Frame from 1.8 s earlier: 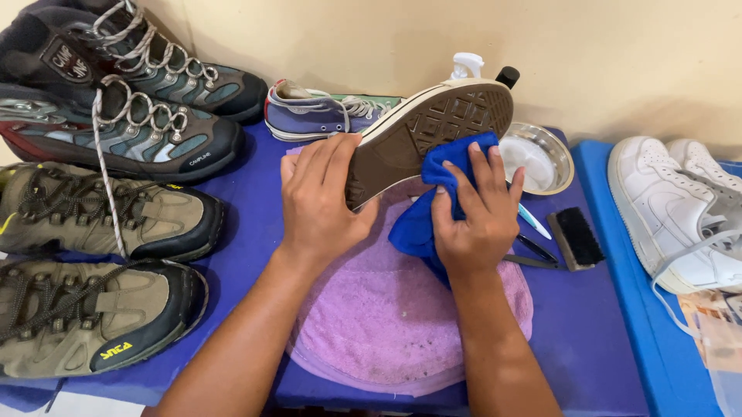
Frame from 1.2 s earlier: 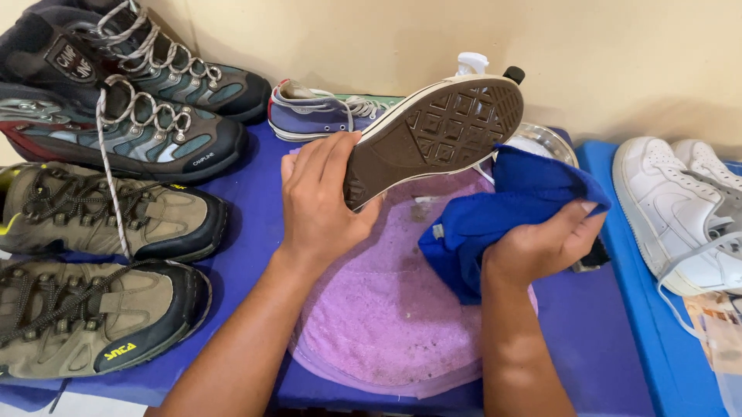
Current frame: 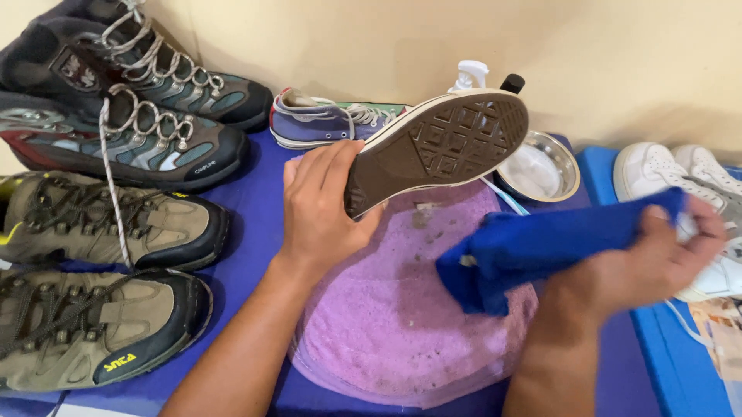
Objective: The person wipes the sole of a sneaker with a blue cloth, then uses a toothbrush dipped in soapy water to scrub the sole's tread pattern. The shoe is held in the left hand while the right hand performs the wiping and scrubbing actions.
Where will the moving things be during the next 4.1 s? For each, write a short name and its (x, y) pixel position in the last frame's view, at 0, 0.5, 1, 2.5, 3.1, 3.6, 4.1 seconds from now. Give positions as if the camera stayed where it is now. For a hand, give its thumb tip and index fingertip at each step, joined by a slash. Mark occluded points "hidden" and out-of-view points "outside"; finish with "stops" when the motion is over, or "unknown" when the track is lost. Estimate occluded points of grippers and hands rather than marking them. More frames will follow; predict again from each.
sneaker with brown tread sole: (434, 146) (418, 141) (419, 157) (410, 159) stops
blue cloth: (539, 246) (671, 384) (527, 318) stops
white and light blue toothbrush: (508, 199) (508, 199) (508, 199) (523, 195) (559, 182) (559, 176) (574, 169)
left hand: (386, 197)/(361, 144) (370, 188)/(353, 138) (376, 192)/(367, 146) (370, 190)/(369, 143) (373, 199)/(366, 148) stops
right hand: (652, 217)/(687, 212) (685, 296)/(688, 281) (580, 196)/(584, 199) (545, 212)/(556, 208) (597, 200)/(593, 206) (599, 190)/(594, 196) (625, 195)/(609, 214)

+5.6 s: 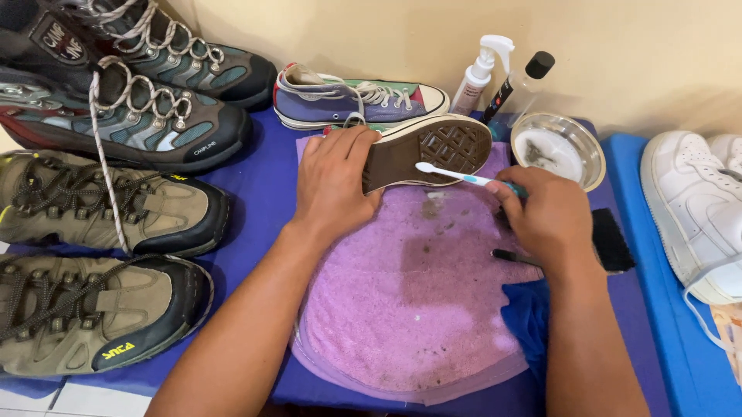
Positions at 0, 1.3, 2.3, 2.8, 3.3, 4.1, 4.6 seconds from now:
white and light blue toothbrush: (470, 178) (460, 183) (465, 180) (464, 175) (462, 179) (457, 161) (533, 140)
right hand: (494, 183)/(496, 179) (482, 189)/(477, 187) (489, 188)/(483, 186) (488, 181)/(485, 178) (484, 187)/(481, 183) (482, 174)/(481, 163) (563, 161)/(559, 163)

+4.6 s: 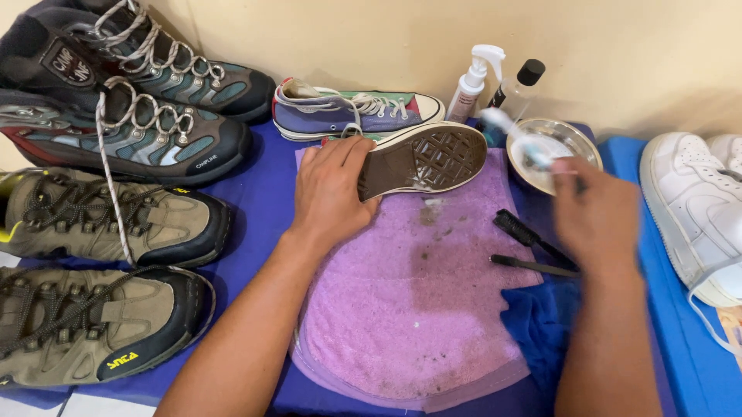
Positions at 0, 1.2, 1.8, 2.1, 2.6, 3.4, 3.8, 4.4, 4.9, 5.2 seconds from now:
white and light blue toothbrush: (527, 145) (533, 180) (520, 185) (528, 182) (522, 182) (519, 183) (519, 182) (516, 183) (517, 174) (508, 187)
right hand: (557, 165)/(555, 167) (567, 191)/(565, 194) (550, 193)/(550, 199) (557, 192)/(555, 197) (547, 193)/(544, 192) (544, 197)/(542, 195) (547, 193)/(544, 191) (538, 196)/(539, 200) (540, 190)/(534, 186) (530, 209)/(535, 226)

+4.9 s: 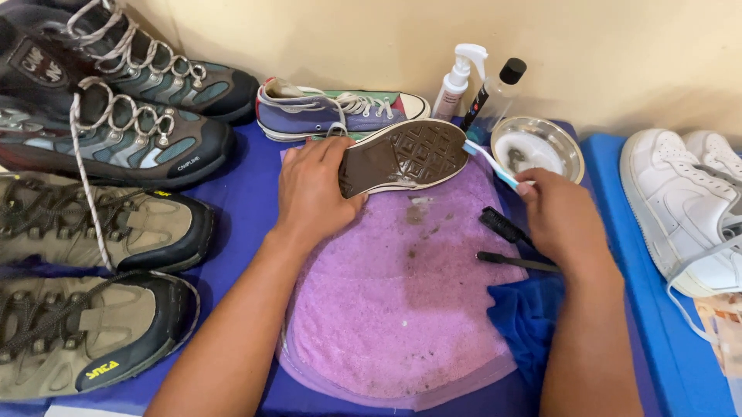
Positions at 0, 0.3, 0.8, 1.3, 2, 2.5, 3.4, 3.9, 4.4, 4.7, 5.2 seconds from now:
white and light blue toothbrush: (501, 171) (493, 185) (472, 185) (469, 179) (457, 190) (459, 180) (455, 185) (453, 181) (454, 182) (444, 191) (542, 179)
right hand: (524, 187)/(518, 183) (514, 206)/(520, 223) (475, 203)/(483, 213) (472, 206)/(475, 208) (460, 218)/(466, 217) (463, 207)/(465, 215) (458, 221)/(465, 202) (455, 209)/(460, 199) (456, 214)/(460, 202) (446, 229)/(450, 218) (554, 192)/(550, 185)

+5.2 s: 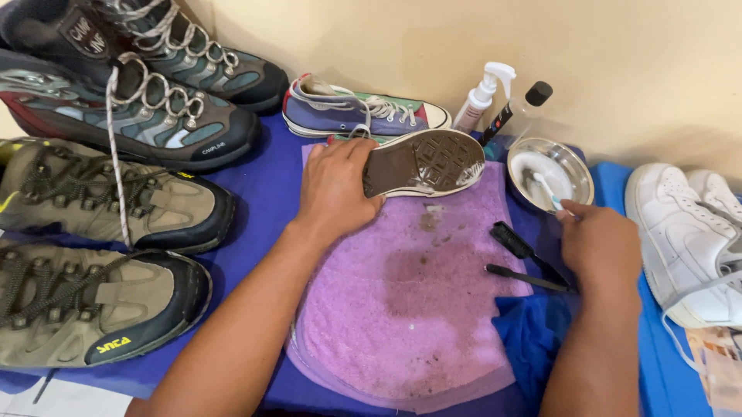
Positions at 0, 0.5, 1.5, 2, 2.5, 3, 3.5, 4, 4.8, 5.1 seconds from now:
white and light blue toothbrush: (554, 200) (554, 197) (585, 183) (581, 187) (507, 198) (495, 195) (491, 194) (485, 194) (480, 194) (491, 192)
right hand: (566, 214)/(562, 207) (565, 209)/(562, 206) (600, 207)/(588, 216) (604, 217)/(595, 212) (523, 199)/(527, 204) (507, 193)/(509, 190) (500, 193)/(501, 187) (496, 193)/(494, 191) (491, 191)/(489, 188) (499, 191)/(501, 189)

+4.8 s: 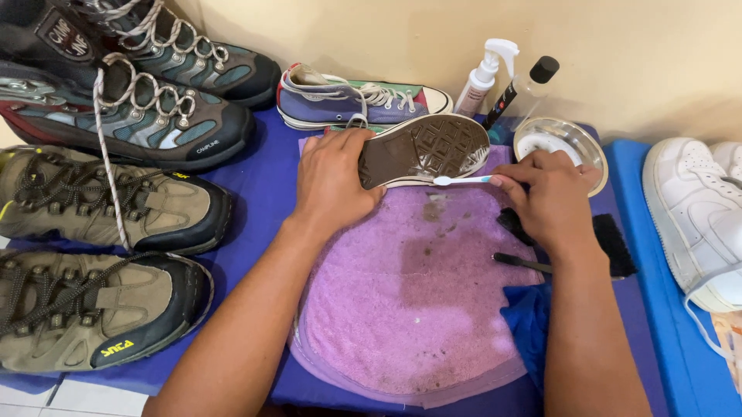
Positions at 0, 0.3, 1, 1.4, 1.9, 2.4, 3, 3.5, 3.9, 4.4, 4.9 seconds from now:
white and light blue toothbrush: (483, 180) (495, 178) (500, 179) (491, 183) (503, 178) (509, 179) (489, 178) (457, 177) (452, 177) (445, 180) (463, 173)
right hand: (495, 176)/(493, 173) (504, 176)/(506, 174) (511, 178)/(512, 176) (503, 182)/(498, 180) (516, 174)/(514, 175) (521, 176)/(518, 175) (503, 179)/(504, 175) (469, 176)/(469, 174) (464, 175)/(466, 172) (456, 178)/(457, 176) (475, 173)/(474, 169)

